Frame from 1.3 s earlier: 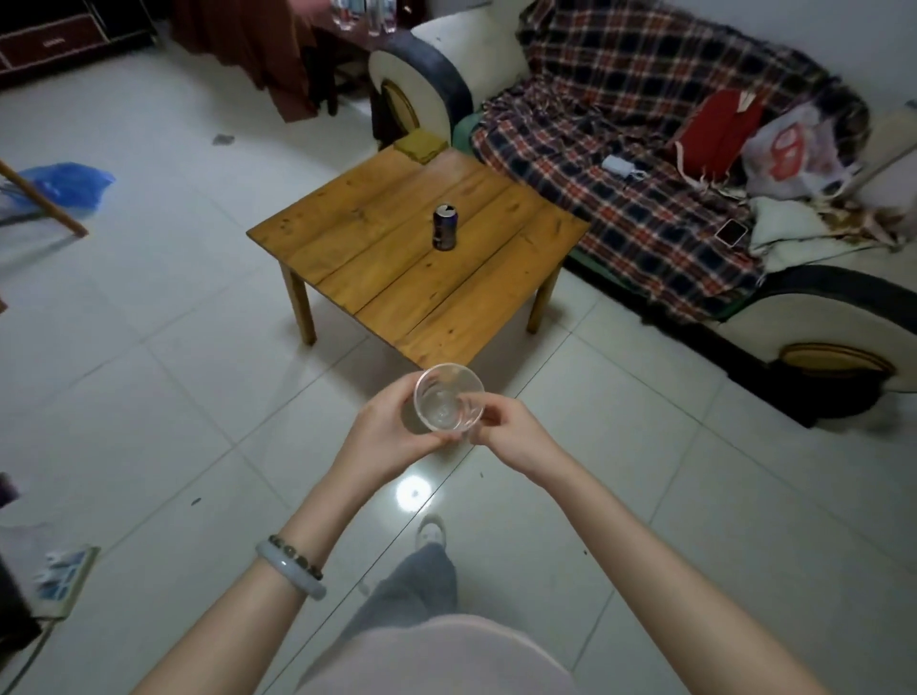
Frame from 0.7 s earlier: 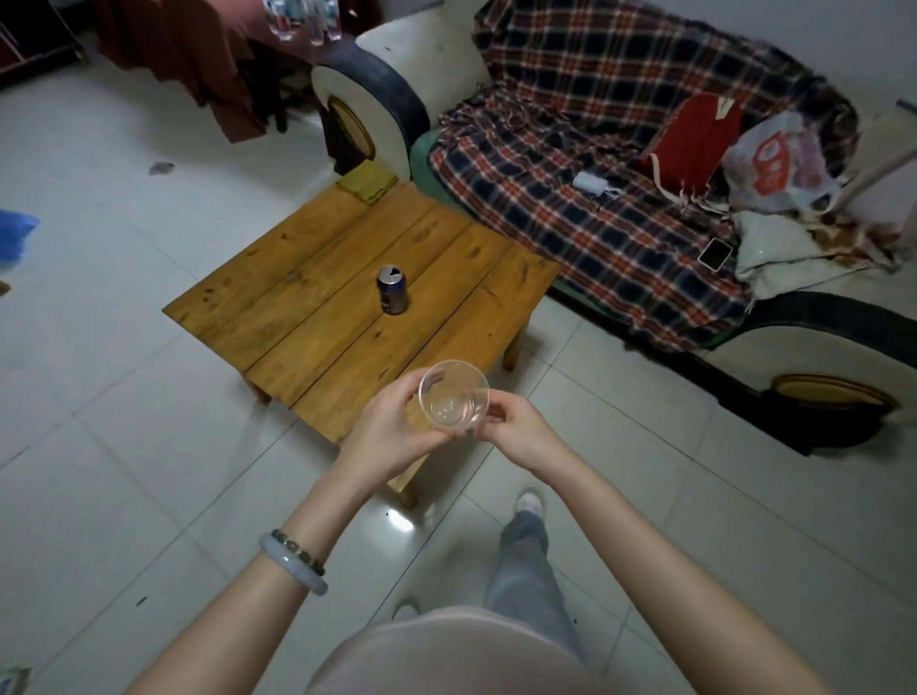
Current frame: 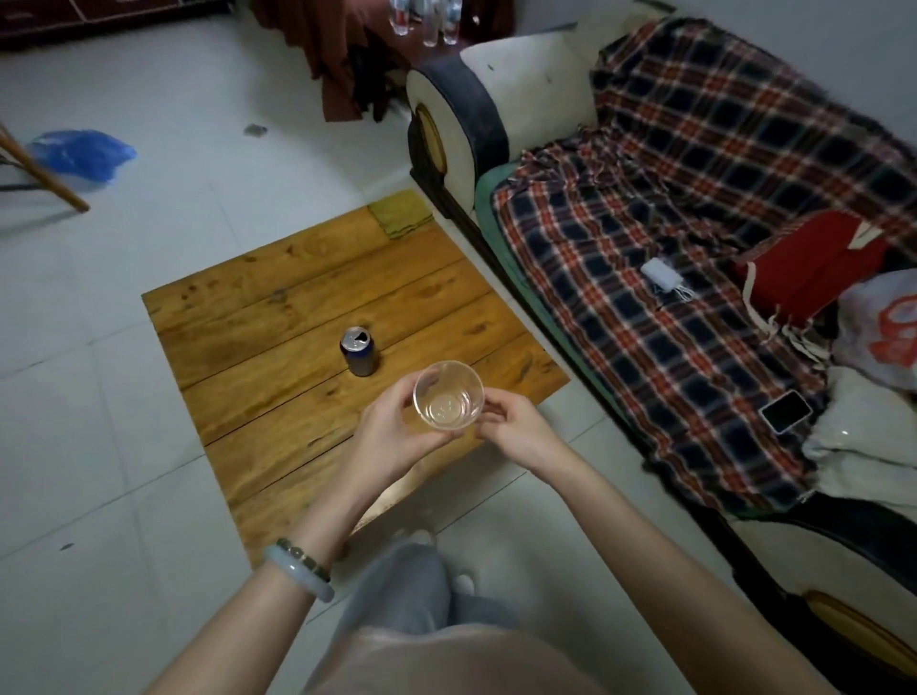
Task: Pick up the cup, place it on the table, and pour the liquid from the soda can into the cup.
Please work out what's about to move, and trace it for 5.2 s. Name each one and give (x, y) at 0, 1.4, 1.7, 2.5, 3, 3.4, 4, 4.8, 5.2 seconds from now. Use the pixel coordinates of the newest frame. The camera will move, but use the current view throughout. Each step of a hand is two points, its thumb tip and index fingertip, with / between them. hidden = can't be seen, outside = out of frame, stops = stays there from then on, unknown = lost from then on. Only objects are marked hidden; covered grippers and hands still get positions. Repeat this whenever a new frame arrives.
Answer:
clear plastic cup: (449, 397) (417, 321) stops
blue soda can: (360, 351) (360, 351) (360, 351) (360, 351) (357, 350) (364, 349) (387, 337) stops
left hand: (466, 434)/(444, 369) (431, 328)/(408, 315) (431, 330)/(407, 316) (379, 367)/(340, 363) (378, 361)/(346, 336) (386, 358)/(351, 336) (409, 346)/(374, 323) (412, 346)/(380, 321) (406, 350)/(377, 321)
right hand: (474, 429)/(456, 397) (434, 327)/(421, 322) (431, 332)/(419, 328) (427, 323)/(411, 314) (386, 367)/(369, 339) (386, 369)/(368, 345) (433, 360)/(422, 344) (414, 341)/(411, 313) (413, 344)/(408, 319)

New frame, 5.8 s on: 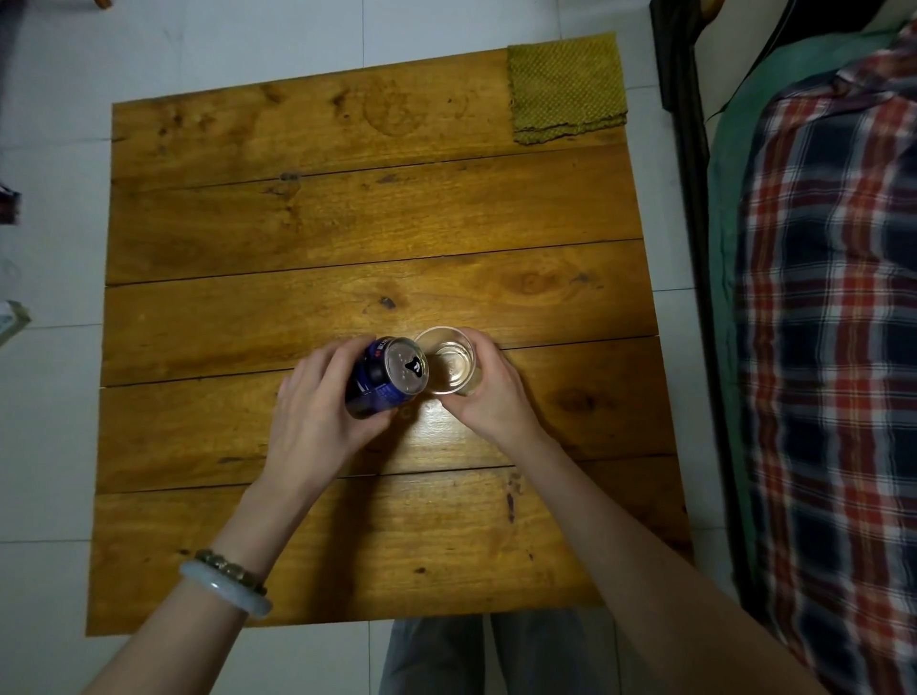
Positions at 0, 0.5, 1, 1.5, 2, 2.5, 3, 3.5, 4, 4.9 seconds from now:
left hand: (391, 416)/(370, 336) (384, 421)/(366, 338) (382, 418)/(364, 335) (378, 417)/(363, 334) (375, 419)/(364, 335) stops

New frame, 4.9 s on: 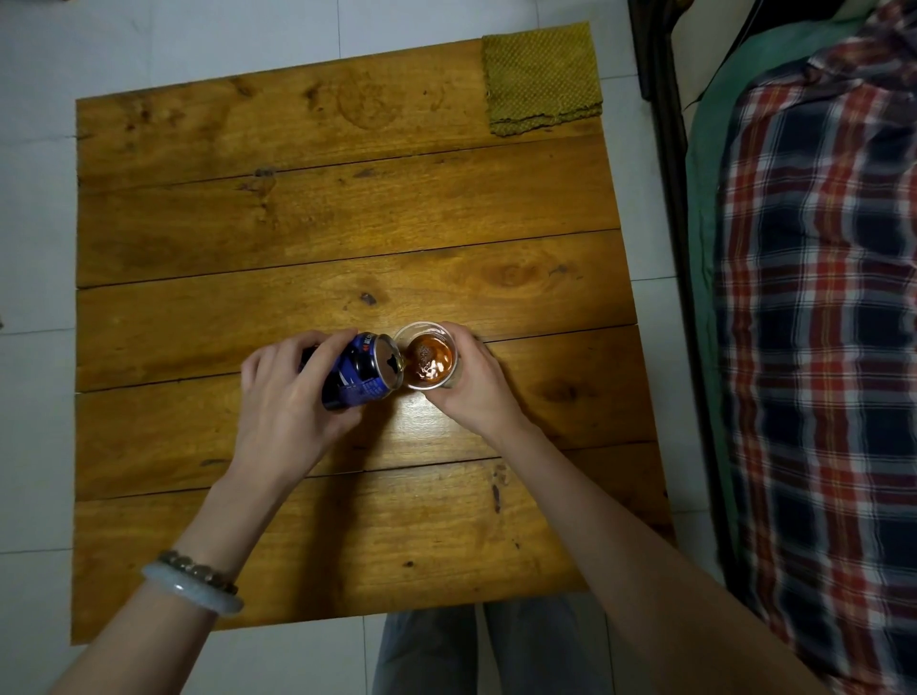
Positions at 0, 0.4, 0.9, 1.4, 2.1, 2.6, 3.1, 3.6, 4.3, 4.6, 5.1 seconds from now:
blue soda can: (358, 370) (358, 369) (358, 368) (359, 368) (358, 367) (358, 367) (359, 367) (347, 363) (300, 363) (301, 370) (299, 371)
left hand: (354, 417)/(345, 330) (353, 417)/(344, 330) (354, 416)/(345, 329) (354, 416)/(344, 329) (354, 414)/(347, 327) (354, 414)/(346, 327) (353, 414)/(346, 327) (357, 405)/(332, 331) (336, 396)/(283, 340) (336, 404)/(287, 347) (328, 411)/(276, 353)
right hand: (417, 385)/(429, 330) (417, 385)/(428, 330) (416, 384)/(429, 330) (415, 384)/(428, 329) (415, 383)/(428, 330) (415, 383)/(428, 330) (416, 384)/(428, 330) (419, 386)/(433, 320) (416, 389)/(429, 330) (415, 391)/(428, 328) (371, 399)/(364, 312)

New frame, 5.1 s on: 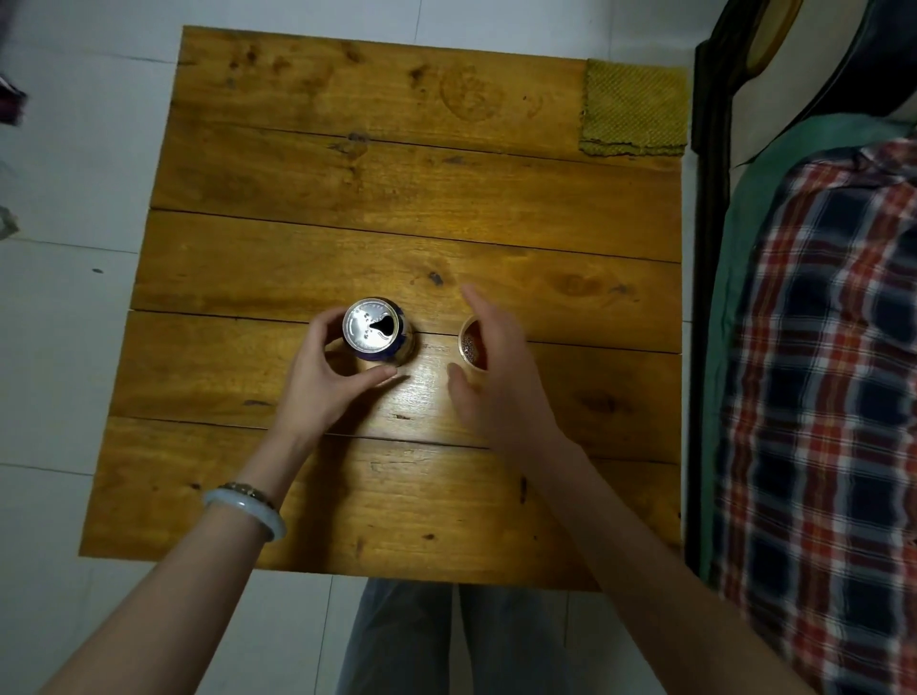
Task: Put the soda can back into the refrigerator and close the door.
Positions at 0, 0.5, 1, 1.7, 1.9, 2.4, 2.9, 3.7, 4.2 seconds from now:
blue soda can: (377, 331) (378, 330) (365, 333) outside hidden hidden hidden hidden hidden
left hand: (400, 374)/(356, 310) (400, 369)/(363, 311) (389, 369)/(351, 308) outside unknown
right hand: (450, 370)/(464, 288) (403, 374)/(423, 324) (395, 376)/(381, 338) (130, 525)/(84, 533) outside unknown

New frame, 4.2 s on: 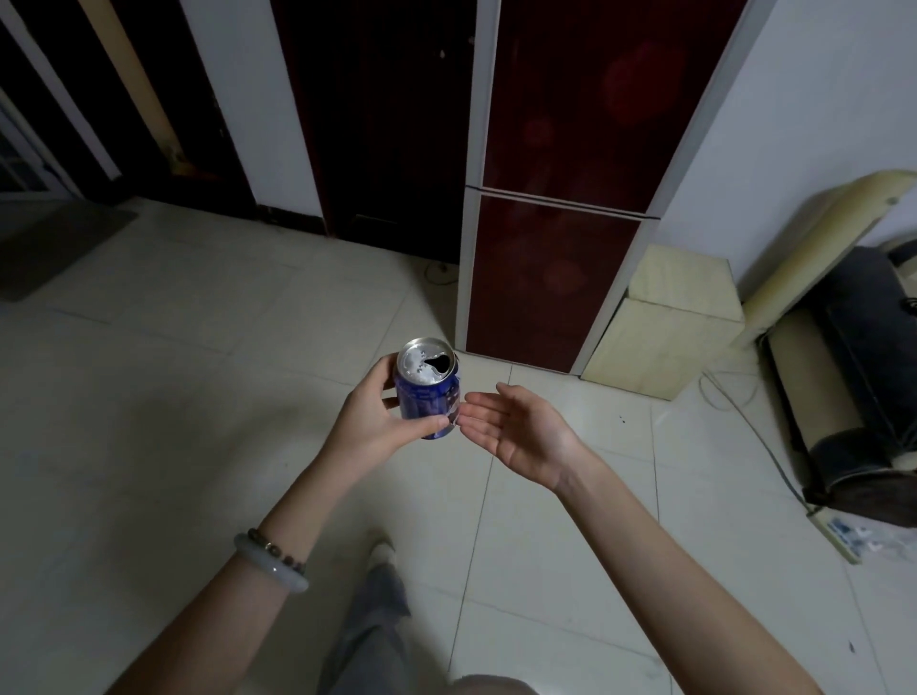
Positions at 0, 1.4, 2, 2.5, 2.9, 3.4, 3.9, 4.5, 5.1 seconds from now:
blue soda can: (428, 387) (452, 76) (438, 3) outside outside outside (421, 16) (469, 65) (565, 100)
dark red upper refrigerator door: (602, 103) (602, 103) (602, 103) (602, 103) outside outside outside (633, 27) (723, 66)
left hand: (450, 422)/(424, 361) (462, 92)/(451, 64) (447, 15)/outside (436, 4)/outside (442, 6)/outside (427, 12)/outside (429, 33)/(424, 5) (473, 86)/(472, 52) (563, 123)/(578, 84)
right hand: (492, 388)/(463, 400) (487, 90)/(470, 99) (464, 24)/(456, 25) (484, 25)/(481, 18) (486, 45)/(486, 40) (476, 25)/(479, 26) (478, 36)/(484, 48) (531, 95)/(528, 93) (642, 162)/(648, 100)

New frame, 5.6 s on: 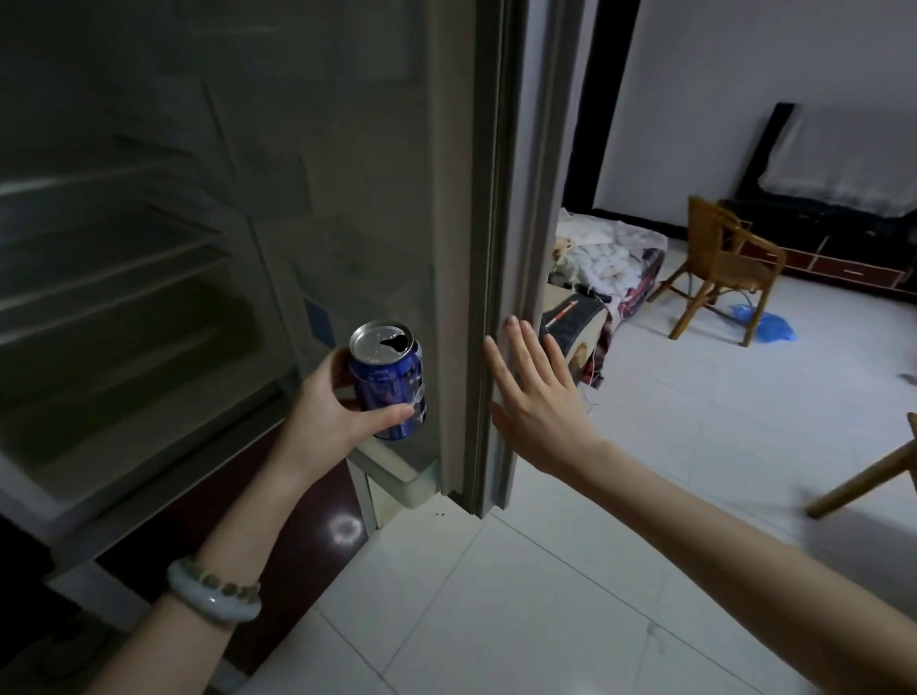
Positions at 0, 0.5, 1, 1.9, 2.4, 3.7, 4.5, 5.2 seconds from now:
blue soda can: (387, 380) (444, 333) (481, 293) (476, 255) (472, 240) (478, 162) (460, 171) (461, 176)
dark red upper refrigerator door: (401, 236) (406, 217) (414, 197) (402, 189) (396, 183) (432, 138) stops
left hand: (418, 418)/(384, 354) (464, 366)/(443, 313) (498, 318)/(476, 277) (494, 271)/(467, 241) (488, 256)/(466, 226) (507, 171)/(474, 147) (478, 185)/(446, 162) (477, 184)/(427, 147)
right hand: (497, 406)/(496, 340) (537, 347)/(551, 291) (553, 309)/(566, 256) (532, 270)/(547, 224) (523, 259)/(538, 215) (495, 190)/(477, 172) (493, 188)/(471, 194) (493, 189)/(478, 175)

